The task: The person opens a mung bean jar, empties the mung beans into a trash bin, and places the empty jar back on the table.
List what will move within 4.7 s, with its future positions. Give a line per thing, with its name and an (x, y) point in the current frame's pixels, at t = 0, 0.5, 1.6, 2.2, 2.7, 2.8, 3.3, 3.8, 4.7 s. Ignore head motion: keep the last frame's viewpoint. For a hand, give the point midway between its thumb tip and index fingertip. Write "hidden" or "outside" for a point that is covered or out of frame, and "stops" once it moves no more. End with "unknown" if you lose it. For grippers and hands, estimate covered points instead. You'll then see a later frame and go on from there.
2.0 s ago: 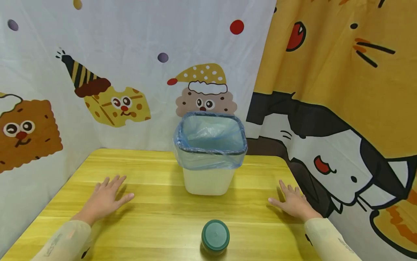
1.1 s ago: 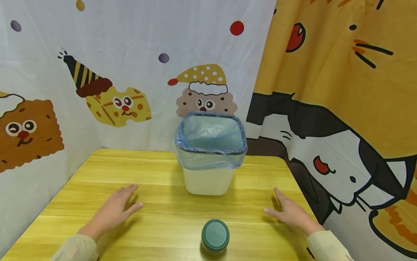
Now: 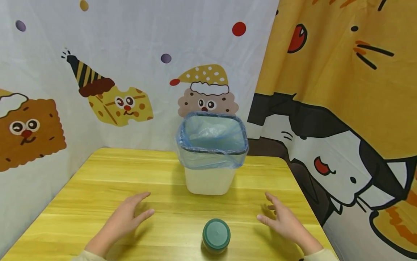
clear glass jar of mung beans: (216, 241) (216, 241) (216, 241) (216, 241) (216, 241) (216, 241) (215, 240) (220, 233) (246, 197)
green jar lid: (216, 233) (216, 233) (216, 233) (216, 233) (217, 234) (217, 234) (216, 232) (222, 223) (246, 188)
left hand: (152, 202) (156, 208) (165, 216) (169, 220) (171, 225) stops
right hand: (263, 205) (256, 214) (239, 228) (228, 236) (216, 240) (216, 240) (213, 236) (220, 227) (244, 193)

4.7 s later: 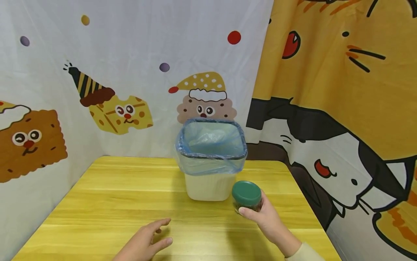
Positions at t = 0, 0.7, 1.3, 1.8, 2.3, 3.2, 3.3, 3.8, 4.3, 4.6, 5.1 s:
clear glass jar of mung beans: (246, 202) (251, 190) (254, 184) (251, 183) (248, 183) (239, 186) (238, 187) (229, 196) (223, 205) (220, 212) (220, 220)
green jar lid: (246, 192) (251, 181) (254, 174) (251, 172) (247, 172) (237, 176) (236, 177) (226, 186) (219, 198) (216, 206) (215, 216)
left hand: (171, 231) (171, 222) (168, 211) (175, 204) (189, 196) (209, 188) (210, 188) (216, 187) (219, 197) (220, 206) (225, 217)
right hand: (244, 198) (249, 189) (252, 183) (248, 182) (245, 181) (237, 185) (235, 186) (226, 195) (220, 205) (217, 213) (213, 225)

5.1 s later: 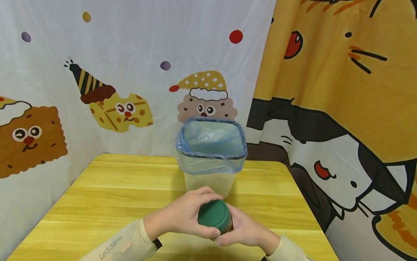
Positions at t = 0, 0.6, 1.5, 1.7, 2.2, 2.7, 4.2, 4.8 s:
clear glass jar of mung beans: (218, 220) (219, 217) (221, 213) (221, 212) (219, 214) (218, 214) (217, 214) (218, 209)
green jar lid: (214, 215) (215, 212) (219, 208) (219, 206) (217, 208) (216, 206) (216, 206) (216, 201)
left hand: (223, 216) (226, 213) (228, 209) (225, 207) (221, 209) (221, 208) (219, 207) (218, 202)
right hand: (211, 224) (210, 220) (212, 215) (214, 216) (214, 217) (213, 215) (213, 216) (212, 210)

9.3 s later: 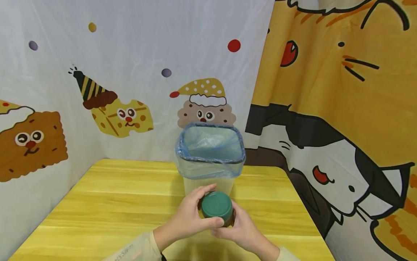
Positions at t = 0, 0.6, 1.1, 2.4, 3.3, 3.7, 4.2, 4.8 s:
clear glass jar of mung beans: (218, 212) (218, 214) (216, 216) (217, 218) (223, 214) (232, 209) (251, 208) (260, 209)
green jar lid: (216, 205) (216, 206) (213, 209) (209, 205) (192, 199) (175, 197) (154, 194) (145, 195)
left hand: (221, 202) (214, 204) (215, 207) (213, 204) (197, 197) (180, 196) (159, 193) (148, 195)
right hand: (214, 214) (213, 215) (211, 219) (212, 218) (218, 215) (229, 210) (247, 208) (257, 209)

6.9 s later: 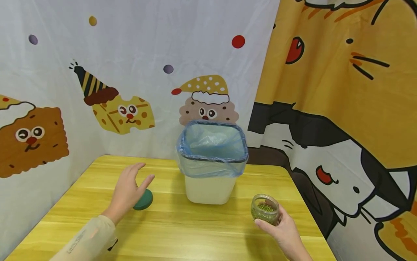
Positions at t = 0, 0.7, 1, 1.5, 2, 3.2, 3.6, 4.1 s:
clear glass jar of mung beans: (265, 210) (271, 202) (280, 173) (269, 125) (245, 119) (237, 116) stops
left hand: (150, 171) (194, 163) (202, 164) stops
right hand: (261, 209) (268, 201) (277, 172) (269, 126) (246, 119) (239, 117) stops

